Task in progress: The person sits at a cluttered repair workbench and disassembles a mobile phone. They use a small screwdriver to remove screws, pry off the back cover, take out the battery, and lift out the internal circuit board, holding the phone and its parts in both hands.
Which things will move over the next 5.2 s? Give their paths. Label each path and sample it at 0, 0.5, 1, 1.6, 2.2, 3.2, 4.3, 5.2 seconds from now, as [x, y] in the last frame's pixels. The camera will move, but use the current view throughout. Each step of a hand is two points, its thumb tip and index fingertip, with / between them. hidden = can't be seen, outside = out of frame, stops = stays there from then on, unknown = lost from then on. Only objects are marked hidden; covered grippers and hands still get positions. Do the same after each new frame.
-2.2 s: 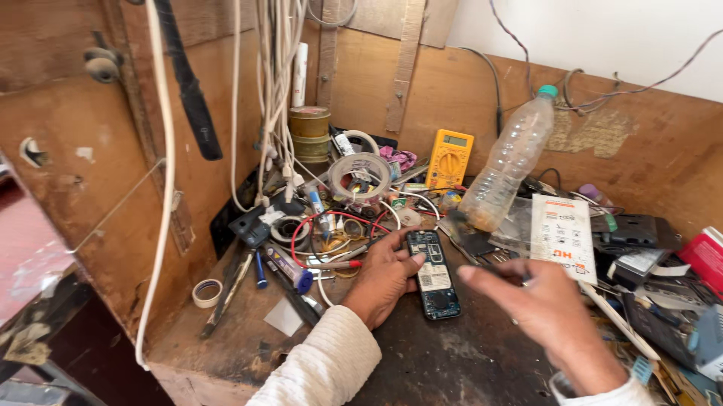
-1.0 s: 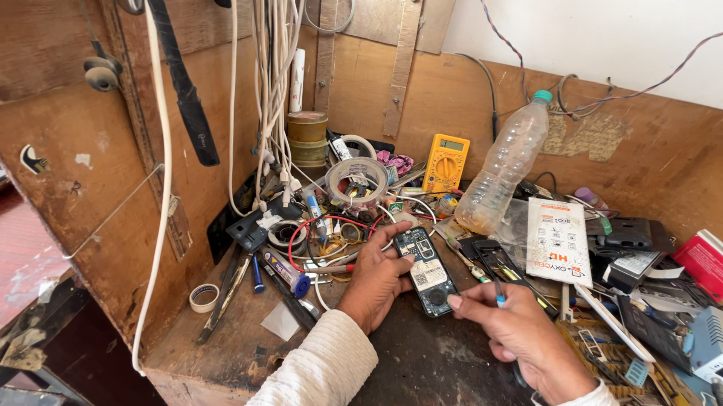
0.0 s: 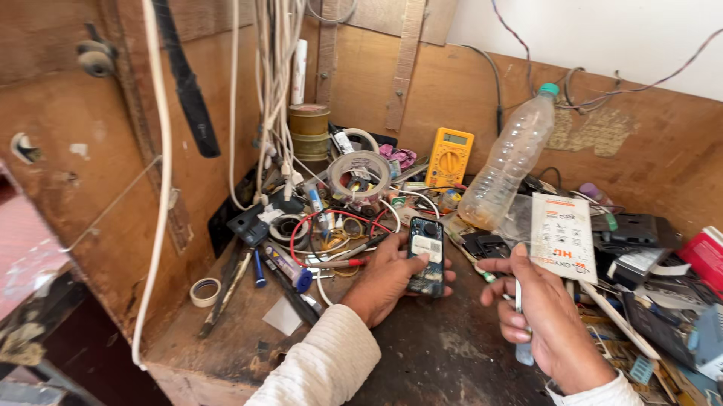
phone circuit board with screen and white keypad: [426, 257] [425, 249] [424, 250] [425, 252] [428, 260] [409, 249] [410, 248] [401, 255]
flat metal pry tool with blue and yellow bands: [521, 312] [468, 276] [461, 275] [482, 303] [478, 311] [455, 273] [454, 280] [464, 275]
left hand: [425, 253]/[428, 238] [415, 244]/[424, 233] [415, 247]/[423, 234] [415, 247]/[423, 235] [415, 257]/[423, 228] [413, 229]/[425, 237] [425, 234]/[429, 231] [401, 227]/[416, 232]
right hand: [519, 246]/[483, 273] [468, 277]/[469, 275] [457, 278]/[461, 265] [459, 277]/[456, 276] [461, 279]/[453, 276] [416, 274]/[420, 273] [421, 275]/[425, 264] [432, 270]/[432, 268]

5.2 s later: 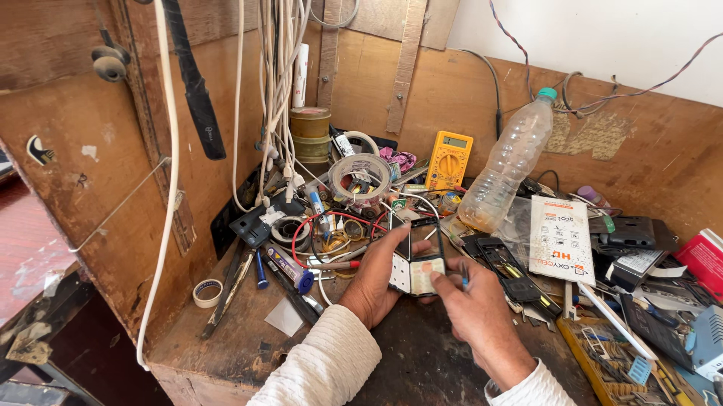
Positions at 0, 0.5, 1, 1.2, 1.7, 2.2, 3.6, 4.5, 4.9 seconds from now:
phone circuit board with screen and white keypad: [401, 257] [403, 259] [406, 264] [411, 271] [409, 270] [410, 269] [420, 272] stops
black phone front housing with keypad: [426, 255] [496, 250] [509, 257] [496, 263] [511, 258] stops
flat metal pry tool with blue and yellow bands: [464, 277] [545, 288] [559, 267] [555, 265] [506, 292] [479, 299] hidden [485, 295] [485, 295]
left hand: [401, 229]/[416, 234] [407, 235]/[415, 233] [408, 238]/[419, 241] [409, 240]/[422, 241] [391, 228]/[417, 234] [402, 230]/[418, 218] [407, 236]/[425, 230] stops
right hand: [432, 272]/[432, 270] [514, 263]/[514, 261] [530, 267]/[542, 272] [526, 269]/[548, 267] [476, 282]/[484, 283] [451, 290]/[466, 287] [417, 262]/[442, 230] [425, 316]/[420, 294] [442, 268]/[446, 247]

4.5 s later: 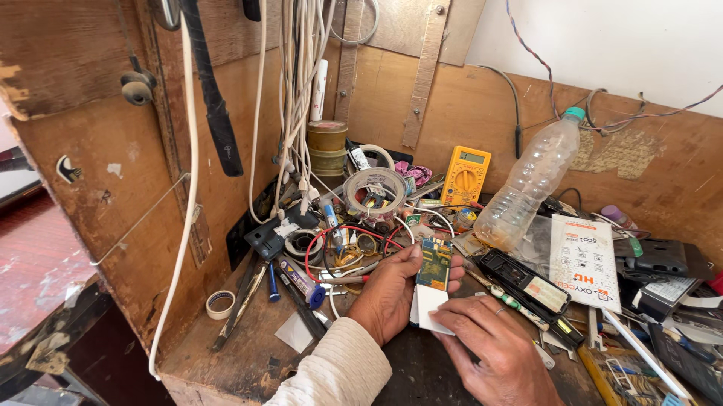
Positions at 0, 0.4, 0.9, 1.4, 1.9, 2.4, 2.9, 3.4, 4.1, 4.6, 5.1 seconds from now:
phone circuit board with screen and white keypad: [432, 283] [435, 287] [436, 290] [437, 292] [431, 299] [430, 305] [438, 292] [432, 298] [440, 300] [459, 291] [440, 277]
left hand: [420, 249]/[443, 248] [426, 250]/[445, 246] [430, 250]/[452, 246] [429, 252]/[452, 250] [431, 258]/[448, 245] [428, 255]/[448, 247] [430, 255]/[450, 252] [432, 256]/[450, 249] [447, 273]/[448, 271] [449, 280]/[441, 269] [576, 317]/[570, 278]
right hand: [442, 339]/[437, 316] [460, 289]/[465, 268] [455, 276]/[462, 243] [460, 274]/[464, 253] [449, 230]/[465, 211] [444, 224]/[461, 204] [479, 212]/[498, 195] [456, 219]/[469, 200] [655, 386]/[655, 367] outside unknown

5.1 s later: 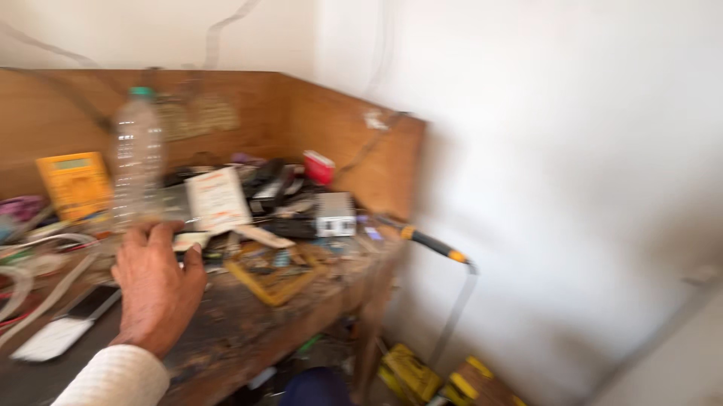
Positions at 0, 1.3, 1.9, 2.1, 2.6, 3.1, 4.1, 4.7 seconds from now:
black phone front housing with keypad: [190, 240] [190, 240] [190, 240] [190, 240] [157, 247] stops
left hand: [198, 251]/[180, 227] [141, 275]/[135, 250] [107, 307]/[74, 278] [107, 312]/[75, 287] [99, 308]/[71, 281] [105, 313]/[79, 285] [114, 324]/[90, 293] [92, 307]/[60, 275]

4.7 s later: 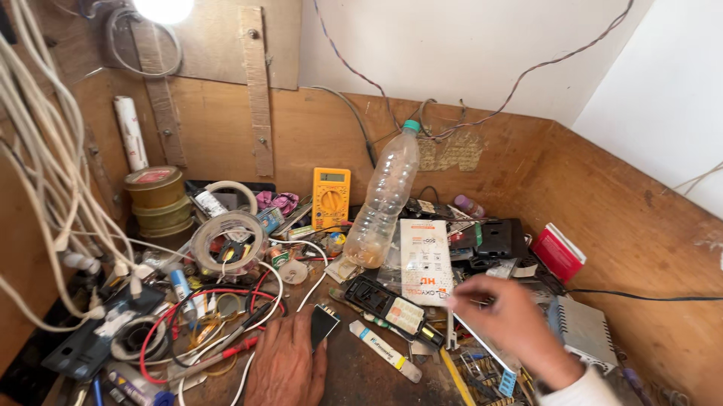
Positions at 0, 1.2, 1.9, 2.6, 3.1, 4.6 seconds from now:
phone circuit board with screen and white keypad: [322, 326] [322, 326] [322, 326] [322, 326] hidden [297, 296]
black phone front housing with keypad: [386, 306] [408, 308] [413, 317] stops
black phone battery: hidden hidden [373, 276] [351, 283] [380, 343] [372, 356]
left hand: [321, 345]/[308, 300] [321, 347]/[304, 313] [367, 287]/[343, 270] [345, 273]/[324, 267] [358, 329]/[354, 325] [270, 287]/[302, 283]
right hand: [449, 300]/[459, 291] [400, 327]/[430, 296] [377, 387]/[399, 360] [382, 389]/[398, 367] [396, 340]/[402, 324] [389, 350]/[386, 332]

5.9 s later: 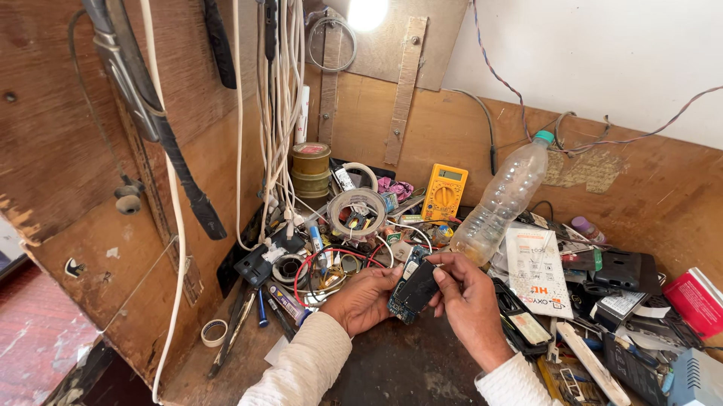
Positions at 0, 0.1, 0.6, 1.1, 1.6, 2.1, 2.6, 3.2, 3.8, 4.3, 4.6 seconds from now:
phone circuit board with screen and white keypad: [409, 283] [408, 284] [411, 289] [413, 290] [415, 291] [416, 291] [419, 290] [441, 283] [448, 290] stops
left hand: [399, 268]/[415, 273] [400, 269]/[415, 274] [406, 266]/[419, 277] [408, 267]/[421, 273] [412, 270]/[424, 272] [412, 274]/[425, 269] [414, 270]/[422, 263] [417, 258]/[409, 264] [447, 277]/[459, 272] stops
right hand: [437, 274]/[429, 262] [435, 273]/[427, 263] [418, 290]/[423, 268] [414, 309]/[419, 269] [415, 311]/[422, 271] [414, 315]/[422, 273] [420, 298]/[426, 275] [472, 274]/[451, 271] [480, 278]/[448, 272] stops

